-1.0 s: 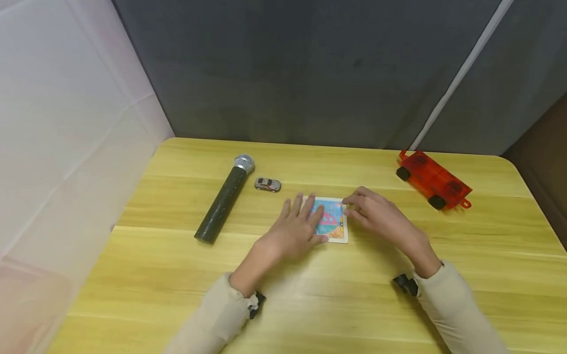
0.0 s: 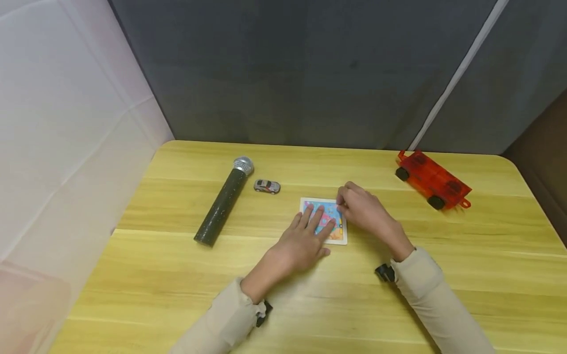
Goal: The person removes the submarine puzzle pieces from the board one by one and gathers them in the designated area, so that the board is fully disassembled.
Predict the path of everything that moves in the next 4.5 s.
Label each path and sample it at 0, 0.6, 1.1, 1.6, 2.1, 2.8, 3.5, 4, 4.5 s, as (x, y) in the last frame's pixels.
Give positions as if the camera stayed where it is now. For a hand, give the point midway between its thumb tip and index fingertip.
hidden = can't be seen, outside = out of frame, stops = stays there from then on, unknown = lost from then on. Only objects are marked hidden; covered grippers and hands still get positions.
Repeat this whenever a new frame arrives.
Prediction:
blue corner puzzle piece: (335, 208) (355, 205) (398, 208) stops
blue edge puzzle piece: (325, 207) (325, 207) (325, 207) (325, 207) (325, 207) (323, 207) (358, 205) (380, 205) (380, 206)
right hand: (327, 206) (344, 200) (384, 202) (374, 201) (315, 205) (316, 204) (345, 201) (367, 201) unknown

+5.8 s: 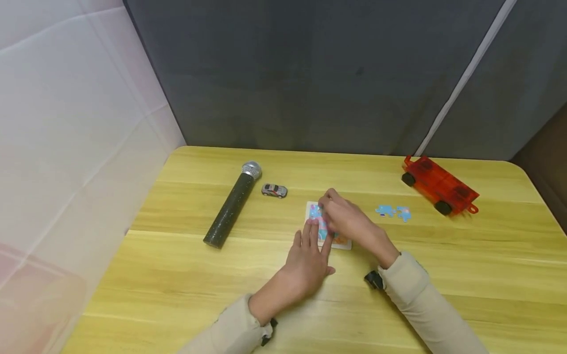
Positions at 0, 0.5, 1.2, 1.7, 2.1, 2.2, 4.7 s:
blue and pink corner puzzle piece: (315, 210) (315, 212) (365, 207) (365, 207) hidden hidden (363, 209)
right hand: (311, 210) (306, 207) (351, 201) (355, 202) (330, 223) (330, 225) (366, 220)

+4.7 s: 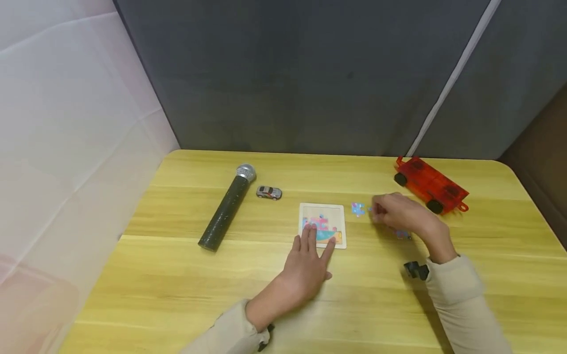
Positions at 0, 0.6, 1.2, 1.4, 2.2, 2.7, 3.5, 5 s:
pink center puzzle piece: (322, 223) (322, 223) (329, 223) (357, 225) (382, 229) stops
pink and blue edge puzzle piece: (309, 221) (309, 221) (309, 221) (309, 221) (309, 221) (309, 221) (310, 223) (360, 224)
right hand: (360, 220) (310, 219) (317, 214) (341, 218) (367, 221) (337, 218) (303, 227) (352, 222)

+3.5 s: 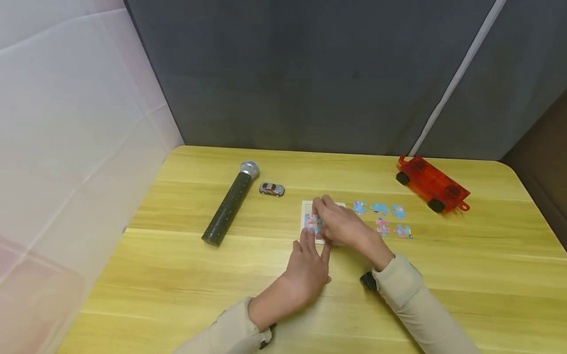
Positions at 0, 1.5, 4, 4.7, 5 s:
pink and blue edge puzzle piece: (312, 220) (361, 222) stops
turquoise and orange puzzle piece: (321, 234) (321, 234) (321, 234) (322, 231) (331, 225)
right hand: (305, 224) (354, 220) (364, 234) (313, 229) (324, 224)

